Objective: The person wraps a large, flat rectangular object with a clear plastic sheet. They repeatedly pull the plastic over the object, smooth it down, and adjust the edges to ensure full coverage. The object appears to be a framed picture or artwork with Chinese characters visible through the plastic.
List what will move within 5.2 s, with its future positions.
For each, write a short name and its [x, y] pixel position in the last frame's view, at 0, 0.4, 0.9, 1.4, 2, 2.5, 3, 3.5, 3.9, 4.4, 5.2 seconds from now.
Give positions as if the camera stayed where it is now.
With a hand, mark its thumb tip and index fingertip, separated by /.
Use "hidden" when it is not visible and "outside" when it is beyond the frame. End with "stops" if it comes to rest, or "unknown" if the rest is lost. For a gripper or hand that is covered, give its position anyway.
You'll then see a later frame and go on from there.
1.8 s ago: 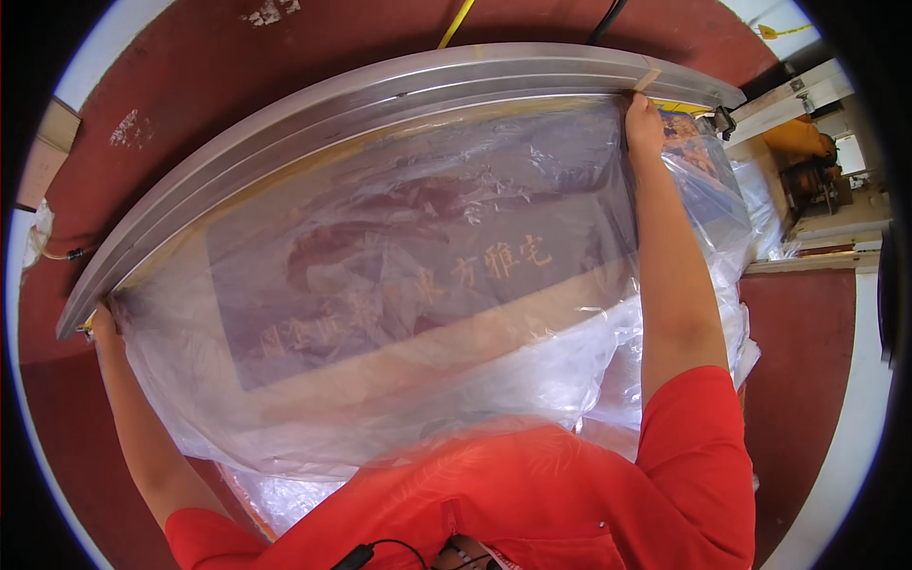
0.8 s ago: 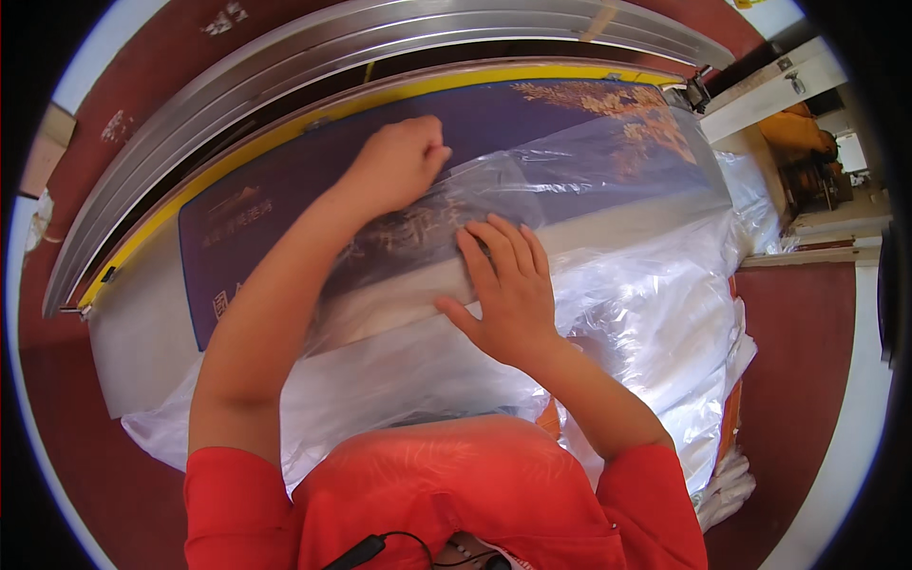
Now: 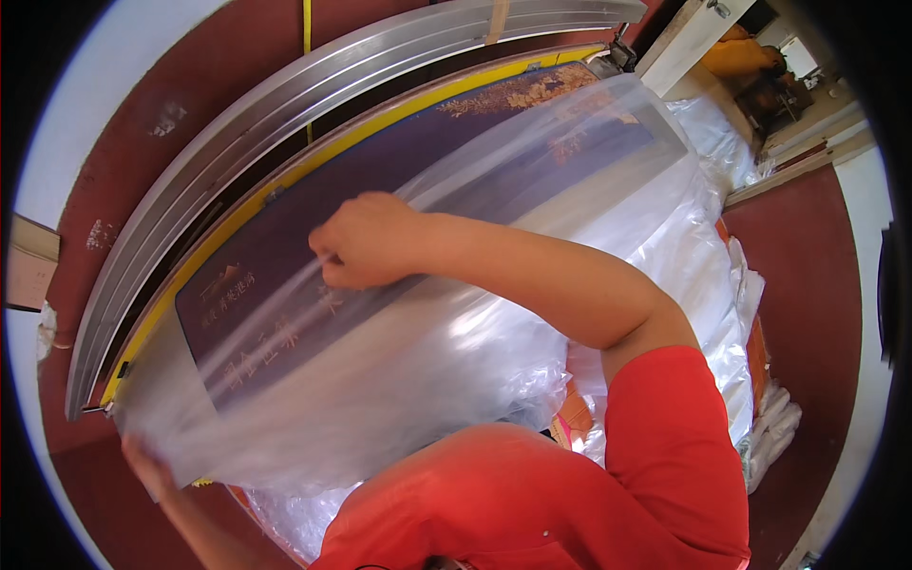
clear plastic sheet: [413, 313] [413, 305] [400, 324] [287, 393] [249, 413] [267, 404] [376, 310] [390, 328] [366, 343] [340, 294] [344, 300]
left hand: [131, 443]/[127, 429] [133, 421]/[131, 423] [136, 430]/[131, 434] [131, 400]/[129, 405] [127, 397]/[134, 397] [133, 411]/[135, 414] [131, 419]/[130, 423] [119, 453]/[123, 447] [114, 498]/[119, 485] [120, 356]/[121, 373] [113, 374]/[117, 370]
right hand: [333, 274]/[337, 253] [734, 71]/[734, 56] [653, 151]/[664, 130] [541, 110]/[543, 83] [189, 502]/[204, 501] [683, 181]/[657, 168] [580, 166]/[573, 117] [459, 189]/[452, 155] [444, 133]/[458, 128] [486, 62]/[507, 69] [453, 83]/[469, 88]

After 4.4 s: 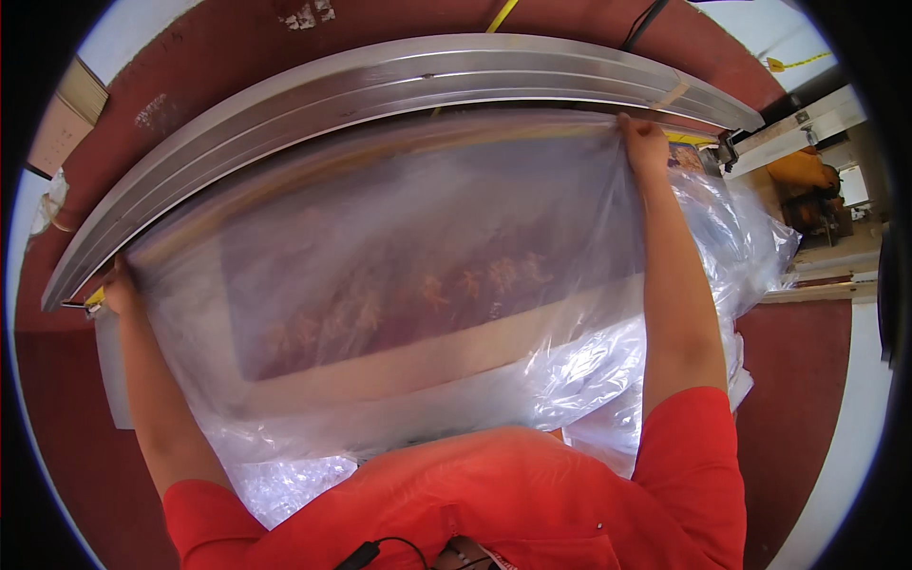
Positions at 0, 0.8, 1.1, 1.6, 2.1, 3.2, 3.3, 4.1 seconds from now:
clear plastic sheet: [413, 278] [417, 286] [404, 322] [498, 329] [390, 342] [373, 296] [373, 297] [336, 368]
left hand: [117, 254]/[111, 273] [102, 272]/[108, 269] [80, 346]/[78, 344] [369, 304]/[348, 307] [145, 380]/[144, 392] [125, 253]/[135, 258] [125, 255]/[135, 260] [156, 459]/[160, 455]
right hand: [627, 114]/[638, 127] [605, 124]/[606, 131] [517, 171]/[515, 175] [614, 200]/[632, 187] [497, 233]/[516, 180] [570, 116]/[570, 129] [576, 116]/[570, 126] [401, 229]/[405, 234]

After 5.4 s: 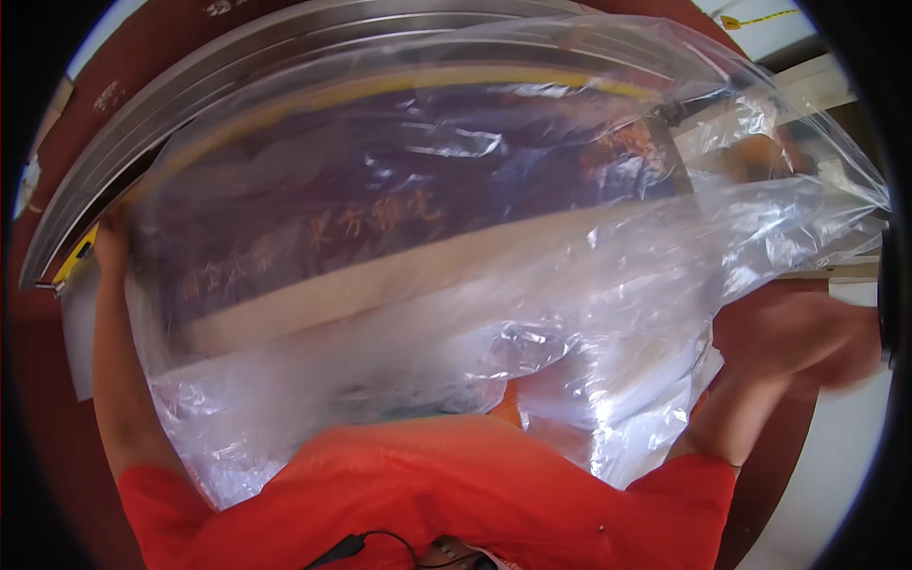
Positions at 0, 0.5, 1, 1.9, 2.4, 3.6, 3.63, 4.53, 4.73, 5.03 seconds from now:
clear plastic sheet: [456, 242] [442, 228] [462, 254] [489, 287] [414, 326] [257, 324] [255, 322] [251, 310] [298, 302] [317, 295]
left hand: [118, 212]/[112, 214] [75, 277]/[65, 271] [86, 300]/[80, 289] [163, 235]/[151, 195] [446, 515]/[487, 492] [139, 283]/[121, 261] [145, 282]/[124, 260] [86, 294]/[89, 293] [85, 323]/[80, 320] [80, 331]/[79, 331]
right hand: [857, 240]/[868, 237] [694, 186]/[699, 186] [598, 317]/[609, 315] [600, 369]/[602, 372] [566, 460]/[575, 436] [471, 183]/[472, 133] [492, 185]/[493, 137] [496, 189]/[495, 140] [494, 197]/[494, 137] [461, 200]/[463, 141]

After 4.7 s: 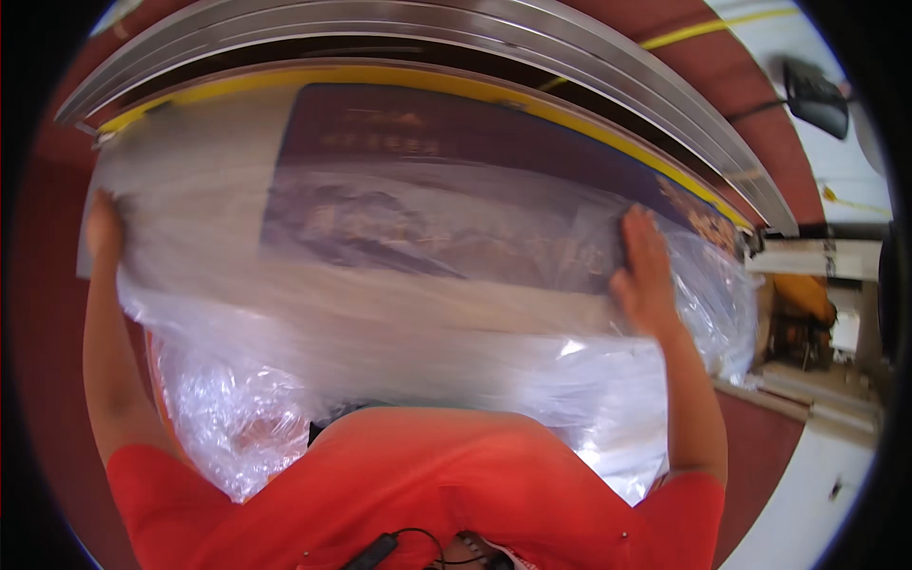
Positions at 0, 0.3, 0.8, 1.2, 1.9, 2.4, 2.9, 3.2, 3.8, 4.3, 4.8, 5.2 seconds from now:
clear plastic sheet: [420, 285] [437, 284] [452, 299] [450, 241] [440, 237] [429, 250] [514, 303] [453, 284] [439, 332] [419, 279] [425, 228] [427, 232]
left hand: [118, 189]/[112, 182] [108, 195]/[106, 194] [53, 237]/[68, 228] [143, 100]/[142, 106] [146, 105]/[151, 109] [104, 148]/[106, 143] [480, 189]/[455, 192] [137, 207]/[126, 221] [92, 265]/[96, 267] [110, 152]/[117, 153] [161, 97]/[152, 106] [155, 97]/[166, 98]
right hand: [629, 274]/[651, 226] [608, 265]/[633, 220] [628, 205]/[633, 209] [687, 181]/[686, 190] [691, 175]/[682, 182] [612, 164]/[604, 164] [648, 194]/[657, 193] [553, 278]/[602, 225] [654, 255]/[665, 254] [671, 228]/[665, 236] [679, 165]/[669, 174] [688, 176]/[672, 174]

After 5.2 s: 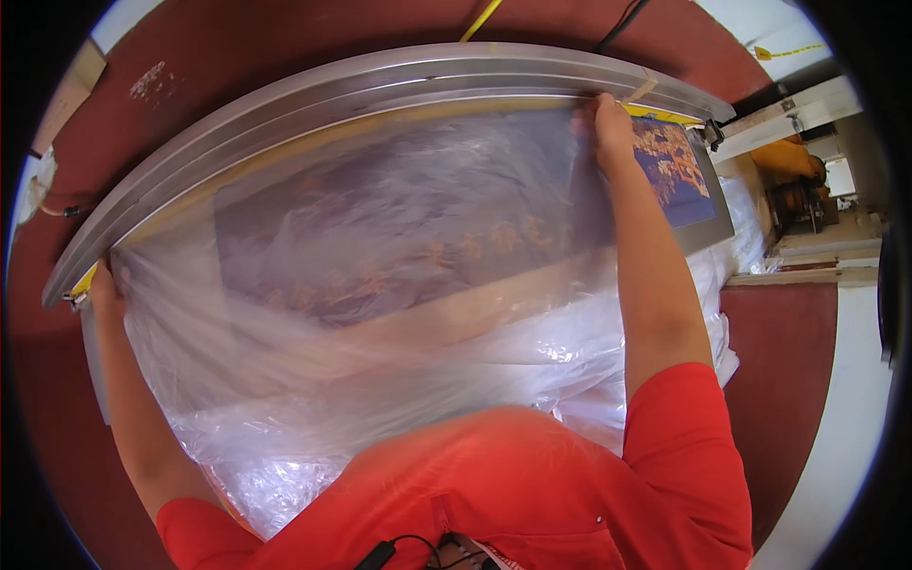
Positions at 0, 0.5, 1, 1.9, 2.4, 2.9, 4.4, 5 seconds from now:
clear plastic sheet: [378, 271] [333, 300] [327, 355] [439, 340] [449, 425] [355, 445] [322, 375] [308, 400]
left hand: [102, 252]/[112, 249] [118, 375]/[121, 385] [98, 394]/[103, 402] [317, 218]/[304, 193] [294, 509]/[286, 494] unknown
right hand: [602, 99]/[587, 104] [609, 89]/[615, 98] [542, 392]/[541, 383] [419, 406]/[402, 389] [562, 209]/[572, 167] [507, 473]/[475, 476] [609, 123]/[607, 105] [227, 478]/[236, 458]

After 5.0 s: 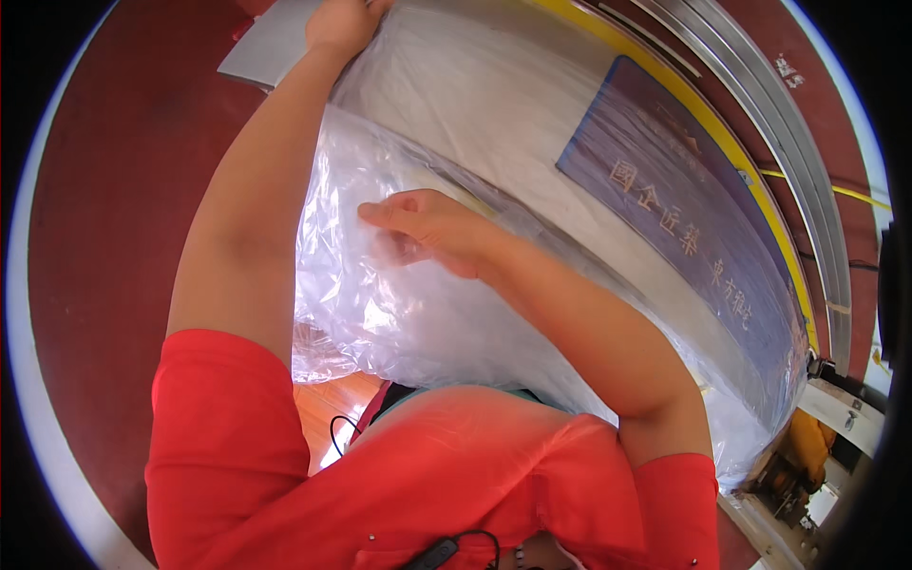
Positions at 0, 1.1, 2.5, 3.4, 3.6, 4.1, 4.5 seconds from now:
clear plastic sheet: [520, 249] [734, 336] [666, 275] [648, 246] [651, 251] [674, 280] [699, 316]
left hand: outside/[365, 5] [318, 9]/[304, 11] [252, 2]/[243, 4] outside outside outside [734, 230]/[722, 224]

